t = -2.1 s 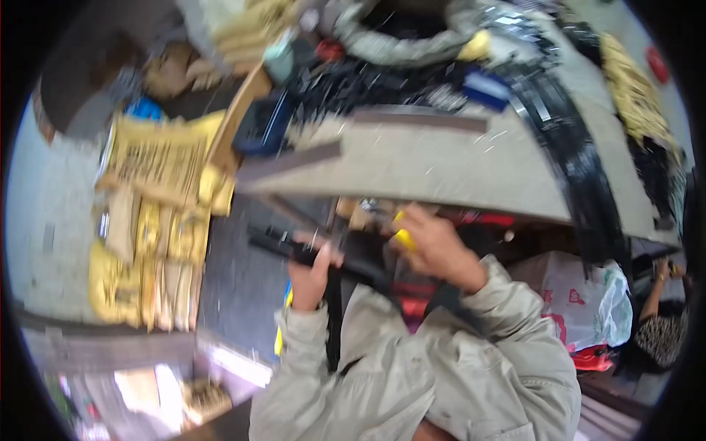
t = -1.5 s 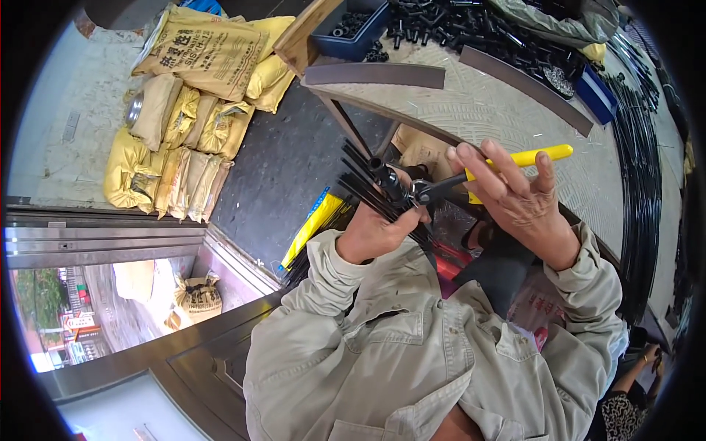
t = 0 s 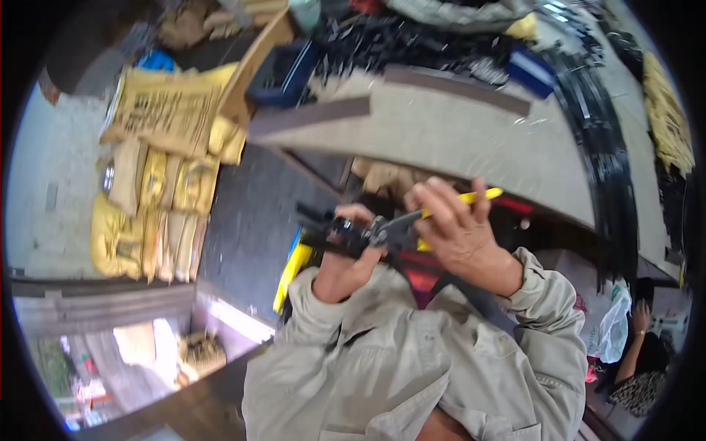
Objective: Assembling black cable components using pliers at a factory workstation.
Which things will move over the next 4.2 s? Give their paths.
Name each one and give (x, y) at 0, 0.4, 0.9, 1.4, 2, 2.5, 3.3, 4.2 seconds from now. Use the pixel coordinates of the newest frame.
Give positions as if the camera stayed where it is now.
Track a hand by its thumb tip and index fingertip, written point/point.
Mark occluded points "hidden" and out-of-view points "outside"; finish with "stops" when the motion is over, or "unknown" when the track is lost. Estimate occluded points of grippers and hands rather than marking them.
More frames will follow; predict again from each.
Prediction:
yellow-handled pliers: (419, 223) (414, 239) (423, 270) (436, 248) (432, 239) (434, 246) (469, 87) (444, 237)
bundle of black ribs with plastic hub: (347, 236) (344, 249) (351, 262) (359, 248) (361, 243) (365, 237) (362, 233) (349, 241)
left hand: (383, 238)/(369, 224) (378, 246)/(363, 223) (384, 281)/(387, 247) (402, 271)/(394, 230) (402, 265)/(398, 228) (352, 244)/(393, 222) (335, 227)/(375, 216) (331, 238)/(366, 225)
right hand: (427, 234)/(429, 228) (424, 238)/(414, 223) (445, 307)/(424, 259) (452, 267)/(443, 238) (465, 251)/(450, 228) (459, 270)/(454, 253) (439, 148)/(442, 150) (436, 263)/(434, 263)

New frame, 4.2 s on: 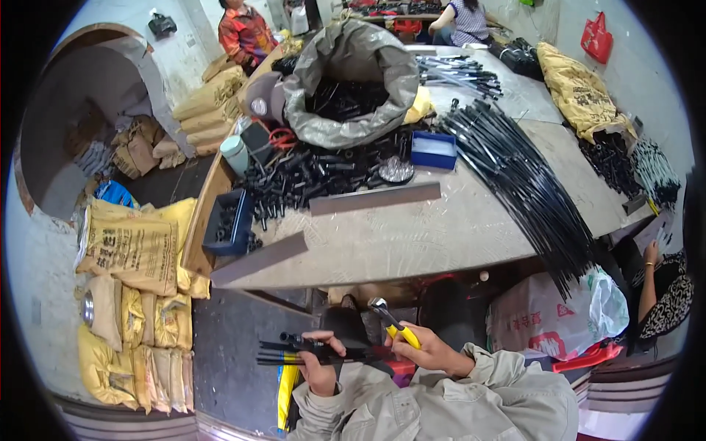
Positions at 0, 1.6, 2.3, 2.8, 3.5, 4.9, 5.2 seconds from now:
yellow-handled pliers: (395, 324) (378, 340) (423, 266) (383, 144) (376, 152) (381, 156) (387, 148)
left hand: (299, 353)/(326, 335) (311, 347)/(342, 332) (302, 344)/(326, 325) (303, 348)/(329, 331) (298, 353)/(322, 335) (309, 337)/(330, 323) (303, 337)/(325, 322)
right hand: (395, 347)/(394, 347) (380, 360)/(385, 347) (406, 288)/(413, 281) (391, 164)/(398, 159) (385, 169)/(390, 162) (390, 166)/(390, 162) (399, 159)/(398, 153)

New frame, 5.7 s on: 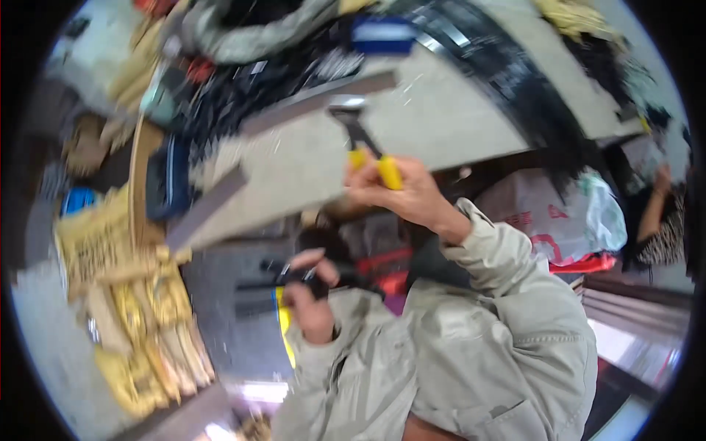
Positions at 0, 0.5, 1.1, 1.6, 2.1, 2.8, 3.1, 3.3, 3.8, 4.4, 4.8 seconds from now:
yellow-handled pliers: (366, 152) (369, 234) (366, 237) (340, 241) (346, 329) (345, 288) (352, 246) (368, 238) (365, 267) (349, 248) (360, 256)
bundle of black ribs with plastic hub: (303, 286) (322, 302) (319, 283) (303, 284) (283, 312) (283, 308) (289, 317) (281, 291) (291, 307) (292, 296) (295, 289)
left hand: (288, 285)/(313, 254) (319, 309)/(339, 270) (321, 280)/(338, 262) (302, 279)/(321, 261) (268, 309)/(289, 282) (277, 305)/(296, 278) (279, 324)/(300, 290) (274, 299)/(303, 266) (302, 314)/(316, 281) (295, 295)/(300, 264) (311, 295)/(320, 264)
right hand: (354, 195)/(354, 188) (346, 281)/(342, 276) (340, 273)/(340, 270) (325, 274)/(314, 263) (337, 309)/(324, 304) (362, 281)/(346, 284) (347, 267)/(340, 271) (374, 261)/(361, 261) (399, 261)/(381, 255) (384, 240)/(356, 224) (391, 256)/(369, 248)

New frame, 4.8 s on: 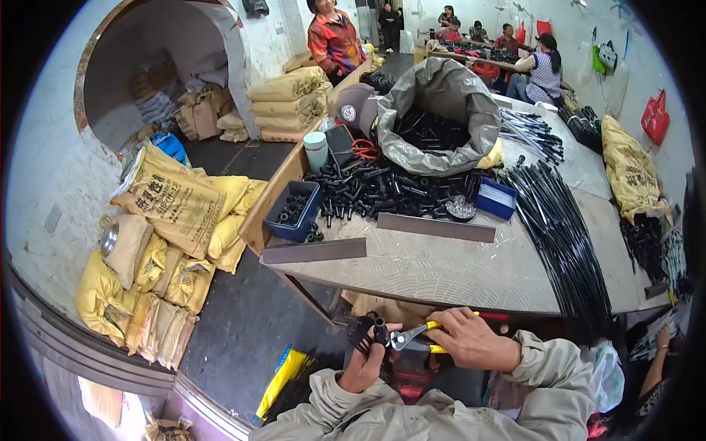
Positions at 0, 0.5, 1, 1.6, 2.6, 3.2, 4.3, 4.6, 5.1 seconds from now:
yellow-handled pliers: (425, 336) (439, 344) (439, 347) (422, 349) (374, 355) (390, 348) (394, 346) (402, 351) (413, 346)
bundle of black ribs with plastic hub: (371, 334) (373, 346) (379, 349) (367, 344) (299, 344) (333, 355) (338, 353) (331, 339) (352, 344)
left hand: (384, 342)/(396, 328) (379, 347)/(402, 333) (385, 355)/(405, 343) (371, 345)/(387, 332) (266, 373)/(310, 335) (361, 386)/(353, 344) (342, 373)/(358, 336) (319, 345)/(359, 337) (358, 352)/(369, 339)
right hand: (445, 345)/(434, 333) (464, 356)/(452, 348) (469, 356)/(453, 347) (457, 360)/(437, 348) (393, 356)/(389, 345) (408, 347)/(395, 331) (415, 352)/(399, 339) (421, 367)/(409, 356) (433, 354)/(424, 343)

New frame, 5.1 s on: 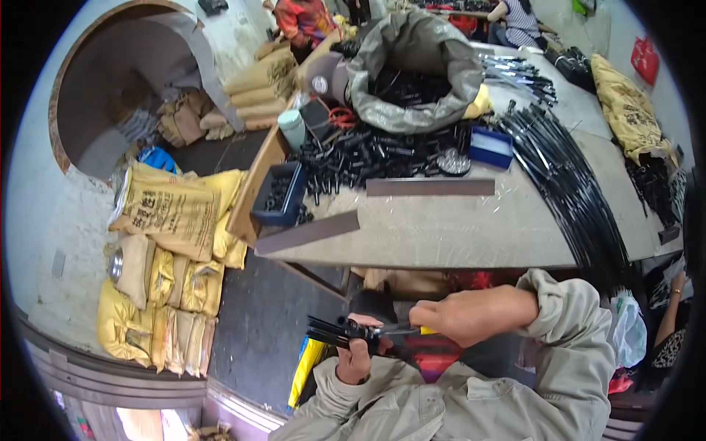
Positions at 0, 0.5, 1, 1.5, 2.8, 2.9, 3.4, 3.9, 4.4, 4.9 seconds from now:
yellow-handled pliers: (417, 330) (470, 222) (482, 224) stops
bundle of black ribs with plastic hub: (353, 334) (362, 325) (331, 329) (417, 323) (460, 347) (461, 346) (455, 344) (455, 343) (448, 344) (451, 348)
left hand: (359, 343)/(372, 325) (372, 316)/(367, 307) (295, 310)/(297, 313) (288, 295)/(309, 289) unknown
right hand: (441, 334)/(430, 323) (472, 240)/(480, 218) (494, 309)/(429, 286) (484, 324)/(482, 288) (437, 348)/(437, 353) (437, 348)/(438, 354) (437, 348)/(435, 348) stops

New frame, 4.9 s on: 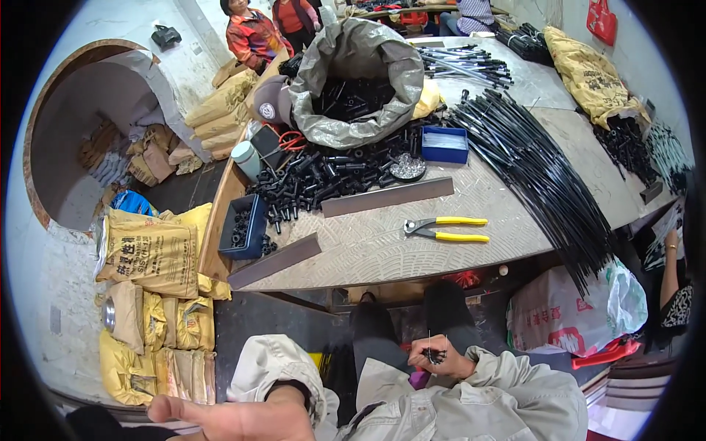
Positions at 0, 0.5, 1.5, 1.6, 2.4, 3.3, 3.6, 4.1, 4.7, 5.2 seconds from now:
bundle of black ribs with plastic hub: (434, 355) (436, 355) (431, 355) (426, 358) (433, 358) (397, 349) (436, 358) (440, 340) (429, 333) (386, 340)
left hand: outside (412, 332)/(417, 327) (319, 392)/(314, 397) (295, 424)/(291, 431) (330, 257)/(328, 226) (422, 362)/(412, 333) (433, 372)/(430, 350) (429, 354)/(429, 334) (409, 338)/(411, 337) (391, 354)/(387, 339)
right hand: (415, 360)/(414, 362) (418, 360)/(418, 362) (413, 363)/(414, 362) (410, 365)/(413, 363) (415, 368)/(417, 364) (382, 356)/(382, 341) (412, 372)/(420, 331) (438, 343)/(434, 327) (435, 338)/(420, 317) (393, 329)/(386, 324)

